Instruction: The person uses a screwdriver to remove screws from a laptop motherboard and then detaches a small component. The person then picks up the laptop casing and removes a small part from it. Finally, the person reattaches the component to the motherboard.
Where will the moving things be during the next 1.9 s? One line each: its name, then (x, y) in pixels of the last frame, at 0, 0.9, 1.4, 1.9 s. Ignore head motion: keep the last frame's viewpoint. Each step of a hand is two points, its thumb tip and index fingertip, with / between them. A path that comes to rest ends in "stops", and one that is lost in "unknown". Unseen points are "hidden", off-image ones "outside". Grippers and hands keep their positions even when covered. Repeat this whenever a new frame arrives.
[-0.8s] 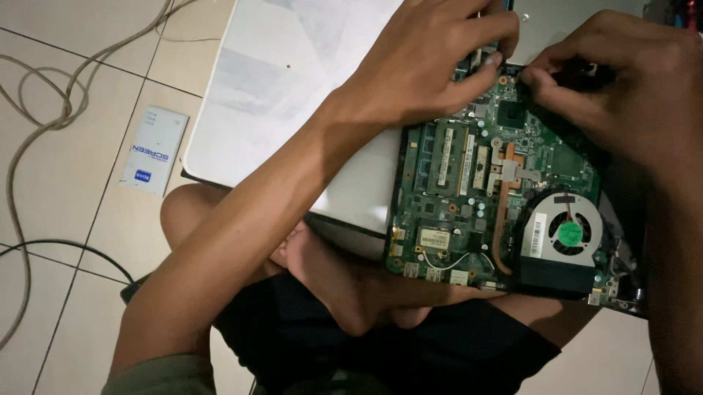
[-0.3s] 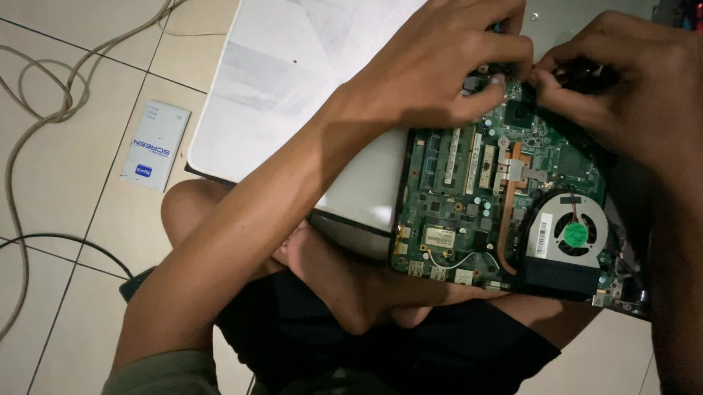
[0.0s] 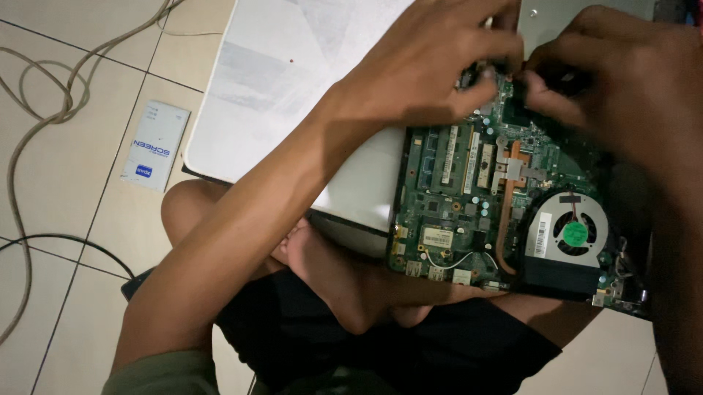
left hand: (497, 73)/(510, 62) (488, 85)/(510, 72) (483, 84)/(504, 76) (483, 87)/(528, 73)
right hand: (528, 80)/(543, 58) (529, 92)/(527, 66) (523, 91)/(525, 69) (543, 100)/(540, 64)

